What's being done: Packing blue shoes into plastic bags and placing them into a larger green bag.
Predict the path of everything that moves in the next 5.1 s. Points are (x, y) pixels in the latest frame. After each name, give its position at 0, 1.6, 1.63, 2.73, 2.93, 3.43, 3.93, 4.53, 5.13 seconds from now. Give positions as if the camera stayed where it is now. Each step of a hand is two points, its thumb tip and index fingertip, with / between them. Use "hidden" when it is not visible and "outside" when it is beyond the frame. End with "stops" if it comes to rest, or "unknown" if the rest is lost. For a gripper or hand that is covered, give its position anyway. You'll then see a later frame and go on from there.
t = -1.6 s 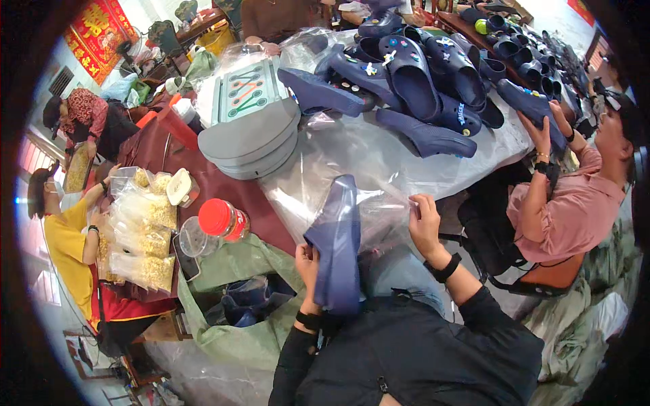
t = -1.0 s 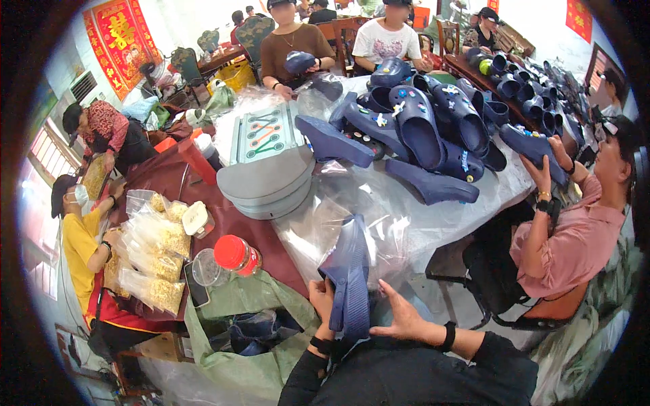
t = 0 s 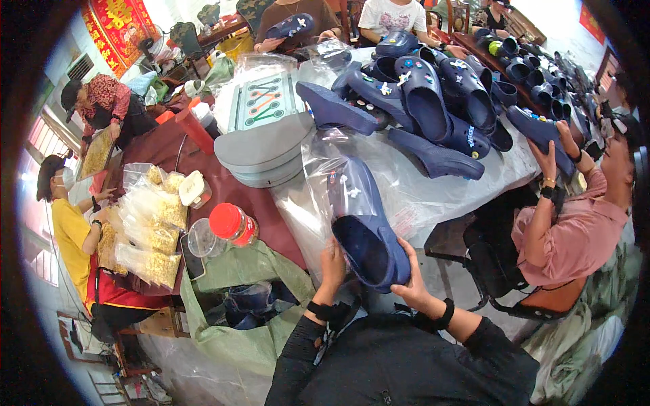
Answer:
navy blue clog with white charms: (366, 225) (354, 217) (355, 218) (338, 216) (331, 219) (326, 215) (306, 218) stops
clear plastic bag: (344, 191) (351, 201) (352, 201) (340, 209) (337, 209) (340, 206) (331, 203) (328, 205) (338, 212)
left hand: (335, 240)/(340, 237) (332, 233)/(328, 212) (334, 234)/(332, 213) (328, 271)/(317, 240) (329, 267)/(312, 241) (326, 271)/(322, 249) (331, 268)/(302, 247) (341, 272)/(303, 252) (339, 271)/(310, 261)
right hand: (393, 286)/(399, 238) (363, 272)/(381, 238) (365, 271)/(383, 238) (355, 270)/(373, 234) (347, 276)/(363, 237) (339, 270)/(356, 234) (333, 270)/(338, 233) (344, 257)/(354, 223) (388, 230)/(392, 217)

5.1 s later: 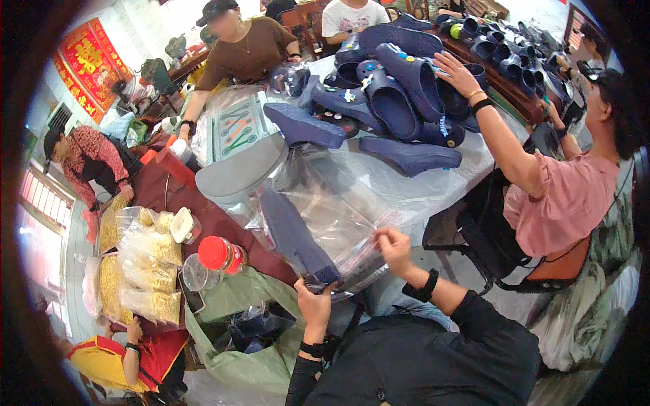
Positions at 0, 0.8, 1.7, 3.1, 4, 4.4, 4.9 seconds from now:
navy blue clog with white charms: (297, 239) (299, 231) (284, 222) (284, 222) (287, 232) (292, 238) (294, 234)
navy blue clog with charms: (409, 156) (418, 182) (392, 289) (334, 258) (324, 245) (318, 235) (317, 233)
clear plastic bag: (325, 225) (329, 217) (323, 208) (320, 219) (316, 222) stops
left hand: (336, 282)/(306, 277) (343, 276)/(298, 269) (346, 248)/(345, 234) (354, 268)/(353, 249) (367, 300)/(374, 294) (371, 295)/(378, 286) (369, 299)/(372, 289)
right hand: (378, 235)/(380, 221) (432, 188)/(436, 178) (407, 270)/(403, 260) (368, 250)/(361, 238) (361, 232)/(361, 228) (368, 236)/(366, 228) (360, 239)/(367, 239)

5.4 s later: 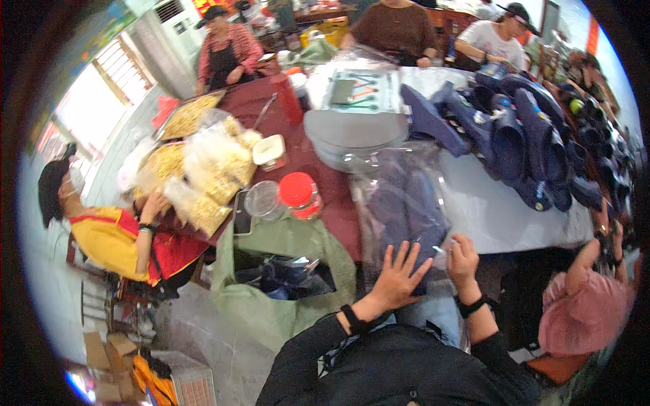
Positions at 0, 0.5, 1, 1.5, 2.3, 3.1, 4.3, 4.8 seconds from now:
navy blue clog with white charms: (390, 208) (397, 209) (406, 205) (409, 207) (396, 207) (440, 209) (442, 212) (437, 234)
navy blue clog with charms: (424, 215) (433, 208) (428, 218) (424, 219) (411, 220) (458, 214) (469, 206) (465, 222)
clear plastic bag: (404, 208) (414, 208) (414, 210) (414, 211) (402, 211) (444, 212) (453, 205) (454, 224)
left hand: (419, 297)/(432, 259) (424, 297)/(437, 258) (418, 289)/(421, 252) (406, 275)/(385, 255) (368, 254)/(355, 248) (424, 279)/(426, 250) (417, 262)/(418, 259) (320, 299)/(307, 278)
right hand: (451, 249)/(453, 246) (456, 247)/(458, 243) (447, 247)/(450, 245) (439, 244)/(443, 247) (398, 270)/(403, 274) (471, 243)/(468, 249) (433, 262)/(457, 232) (489, 269)/(501, 233)

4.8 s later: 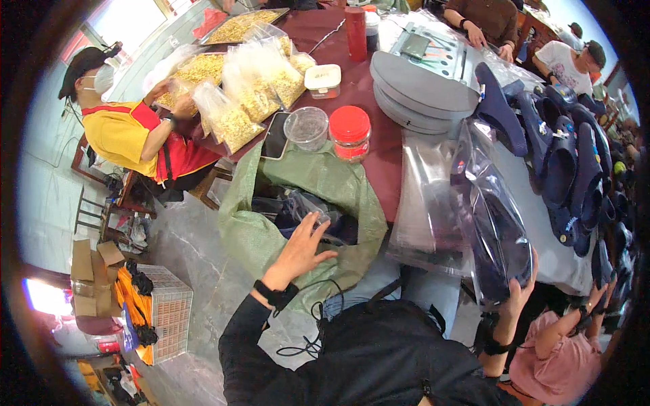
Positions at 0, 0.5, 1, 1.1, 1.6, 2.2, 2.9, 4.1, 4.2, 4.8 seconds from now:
navy blue clog with white charms: (485, 223) (336, 224) (285, 252) (275, 247) (257, 241) (255, 236) (262, 214) (256, 221) stops
navy blue clog with charms: (504, 221) (353, 208) (296, 231) (287, 224) (272, 221) (273, 223) (282, 204) (279, 209) stops
clear plastic bag: (493, 218) (341, 216) (289, 243) (280, 236) (263, 230) (262, 228) (268, 207) stops
large green woven sack: (302, 221) (289, 230) (292, 224) (293, 222) (285, 222) (282, 216) (287, 218) stops
left hand: (334, 249)/(327, 224) (257, 229)/(241, 228) (244, 218)/(230, 223) (234, 223)/(219, 223) (199, 240)/(199, 238) (216, 236)/(213, 232) (275, 254)/(254, 215) (215, 252)/(199, 228) (216, 251)/(200, 227) (225, 255)/(216, 225)
right hand: (511, 277)/(530, 247) (423, 279)/(422, 218) (355, 277)/(340, 231) (349, 275)/(332, 229) (314, 276)/(283, 244) (295, 279)/(259, 258) (293, 254)/(288, 223) (330, 284)/(313, 267) (329, 282)/(313, 262) (343, 283)/(341, 276)

